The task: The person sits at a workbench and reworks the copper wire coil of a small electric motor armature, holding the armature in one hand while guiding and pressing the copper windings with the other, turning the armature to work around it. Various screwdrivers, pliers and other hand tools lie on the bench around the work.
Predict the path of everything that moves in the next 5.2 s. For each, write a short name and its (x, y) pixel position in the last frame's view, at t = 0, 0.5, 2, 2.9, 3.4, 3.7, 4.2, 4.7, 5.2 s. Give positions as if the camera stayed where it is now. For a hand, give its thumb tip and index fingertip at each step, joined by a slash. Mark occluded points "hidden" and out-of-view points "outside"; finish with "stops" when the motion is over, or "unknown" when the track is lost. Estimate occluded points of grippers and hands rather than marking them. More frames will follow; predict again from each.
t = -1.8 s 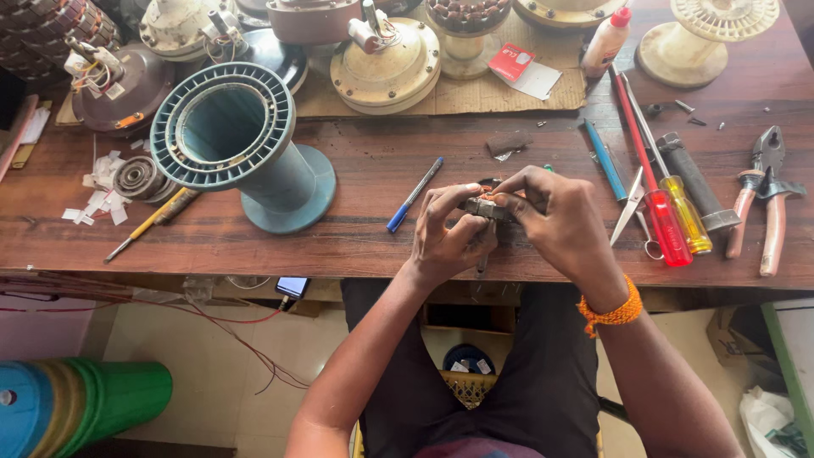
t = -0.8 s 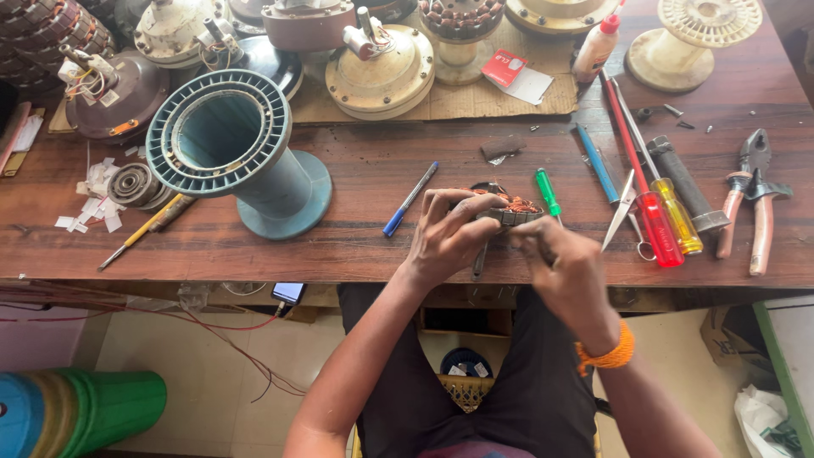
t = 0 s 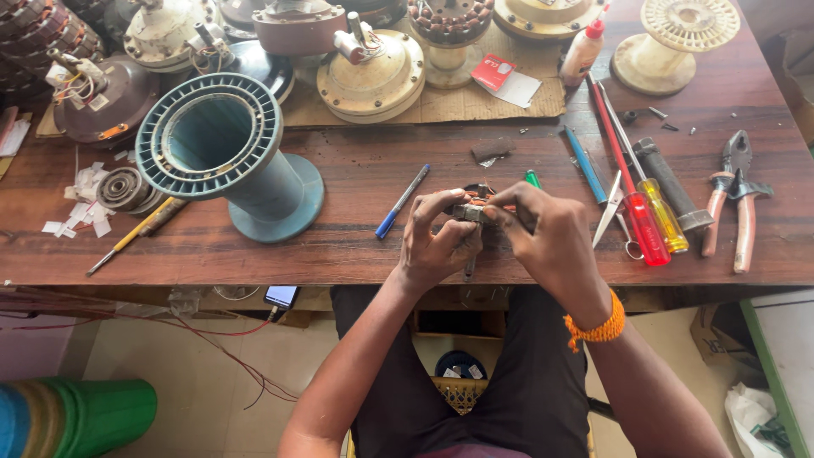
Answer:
small motor armature with copper windings: (476, 209) (494, 211) (490, 209) (487, 210) (483, 210) (484, 208) (493, 211) stops
left hand: (479, 226)/(468, 225) (497, 234)/(476, 228) (482, 227)/(469, 233) (488, 244)/(500, 235) (479, 223)/(467, 228) (486, 223)/(471, 225) (499, 232)/(474, 230) (493, 242)/(502, 230) (489, 236)/(487, 233)
right hand: (494, 211)/(497, 200) (516, 197)/(516, 190) (503, 195)/(500, 186) (498, 255)/(503, 251) (505, 223)/(511, 216) (499, 195)/(502, 189) (532, 204)/(530, 197) (506, 243)/(509, 235) (503, 254)/(505, 253)

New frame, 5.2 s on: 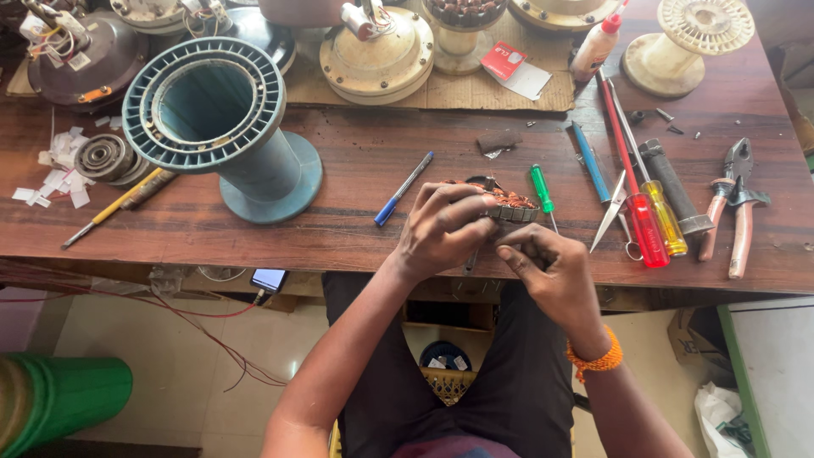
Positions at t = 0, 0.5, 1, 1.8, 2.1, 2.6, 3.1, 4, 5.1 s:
left hand: (489, 230)/(487, 226) (483, 218)/(473, 219) (500, 232)/(476, 222) (493, 231)/(498, 219) (491, 228)/(496, 218) (489, 231)/(492, 231) (478, 221)/(469, 225) (494, 230)/(474, 229) (484, 222)/(470, 224)
right hand: (501, 249)/(503, 248) (498, 194)/(505, 190) (531, 207)/(529, 198) (496, 234)/(500, 232) (496, 238)/(498, 234) (503, 243)/(499, 238) (506, 243)/(510, 233) (528, 210)/(528, 206) (498, 207)/(504, 198)

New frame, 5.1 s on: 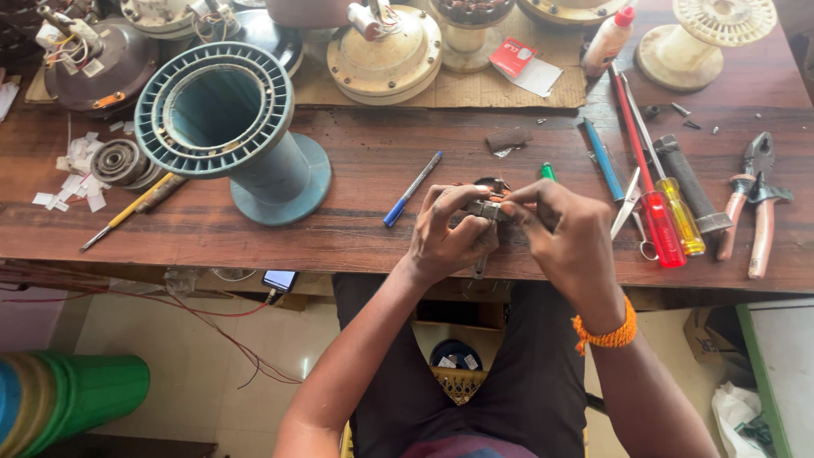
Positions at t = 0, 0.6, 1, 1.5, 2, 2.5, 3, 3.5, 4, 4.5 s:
small motor armature with copper windings: (490, 205) (507, 208) (514, 209) (499, 208) (495, 193) (497, 190) (503, 186) (498, 191) (501, 191) (507, 192)
left hand: (494, 222)/(480, 224) (507, 224)/(491, 221) (506, 230)/(502, 219) (485, 221)/(500, 201) (480, 222)/(507, 213) (492, 222)/(505, 220) (503, 213)/(521, 210) (494, 208)/(485, 211) stops
right hand: (508, 206)/(515, 197) (543, 217)/(545, 211) (525, 235)/(531, 231) (508, 238)/(513, 235) (510, 228)/(509, 223) (507, 225)/(510, 219) (518, 223)/(522, 214) (529, 224)/(534, 217) (512, 172)/(512, 164) (542, 212)/(542, 205)

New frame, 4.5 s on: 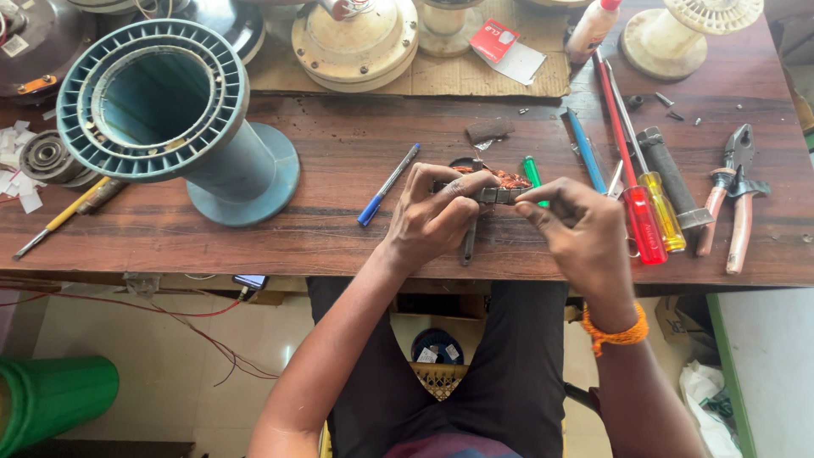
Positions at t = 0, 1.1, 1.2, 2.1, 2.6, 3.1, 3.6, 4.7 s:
small motor armature with copper windings: (488, 187) (477, 188) (477, 186) (469, 183) (484, 188) (479, 185) (474, 186) (497, 184)
left hand: (476, 209)/(466, 209) (474, 219)/(494, 220) (472, 217)/(492, 216) (475, 202)/(462, 203) (485, 212)/(461, 211) (481, 230)/(493, 219) (483, 214)/(474, 205) (500, 209)/(478, 206)
right hand: (524, 207)/(525, 200) (490, 223)/(494, 220) (492, 224)/(495, 222) (490, 174)/(489, 165) (526, 191)/(526, 182) (488, 238)/(493, 235) (490, 214)/(492, 202) (506, 159)/(513, 154)

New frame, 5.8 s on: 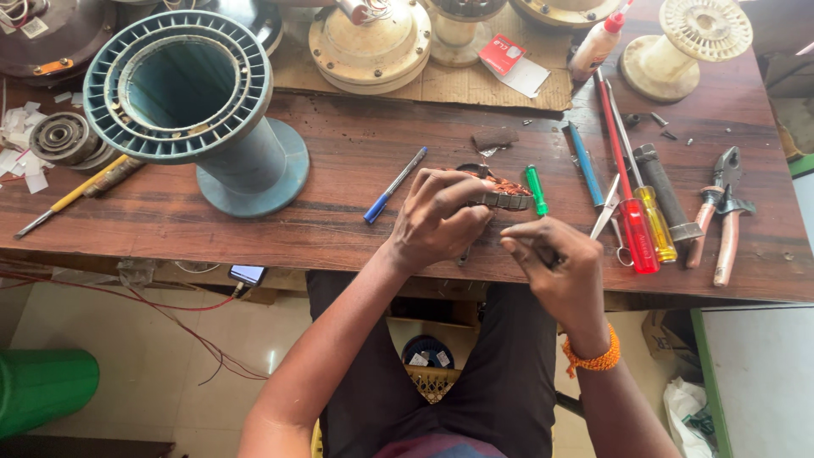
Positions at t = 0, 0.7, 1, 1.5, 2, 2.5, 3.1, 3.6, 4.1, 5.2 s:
right hand: (505, 240)/(511, 234) (505, 177)/(501, 172) (518, 186)/(517, 183) (503, 231)/(507, 224) (514, 232)/(516, 223) (502, 180)/(501, 173) (516, 219)/(520, 211) (507, 237)/(512, 226) (496, 180)/(500, 174) (486, 159)/(491, 160)

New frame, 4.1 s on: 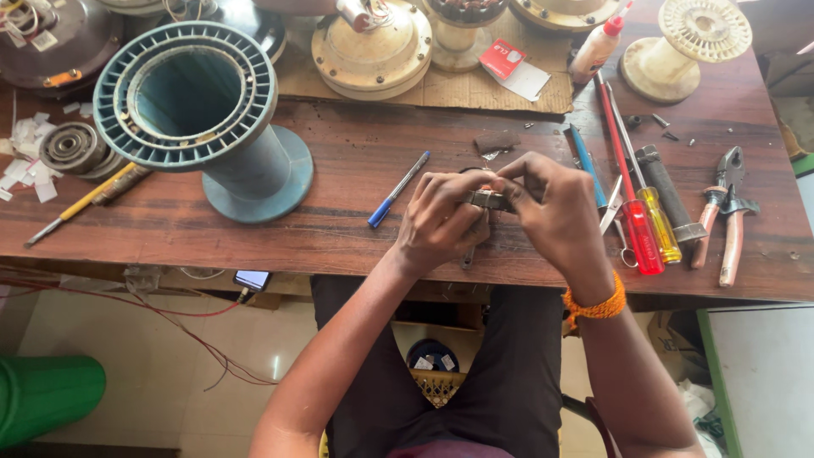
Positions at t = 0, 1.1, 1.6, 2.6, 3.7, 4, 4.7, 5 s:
left hand: (483, 216)/(472, 211) (486, 214)/(475, 207) (490, 215)/(473, 211) (480, 212)/(466, 211) (491, 218)/(477, 208) (489, 230)/(503, 224) (483, 213)/(470, 214) (488, 215)/(469, 220)
right hand: (498, 183)/(502, 177) (489, 162)/(493, 163) (540, 203)/(540, 201) (502, 196)/(506, 191) (511, 232)/(514, 224) (500, 242)/(505, 240) (493, 183)/(495, 175) (501, 179)/(501, 176)

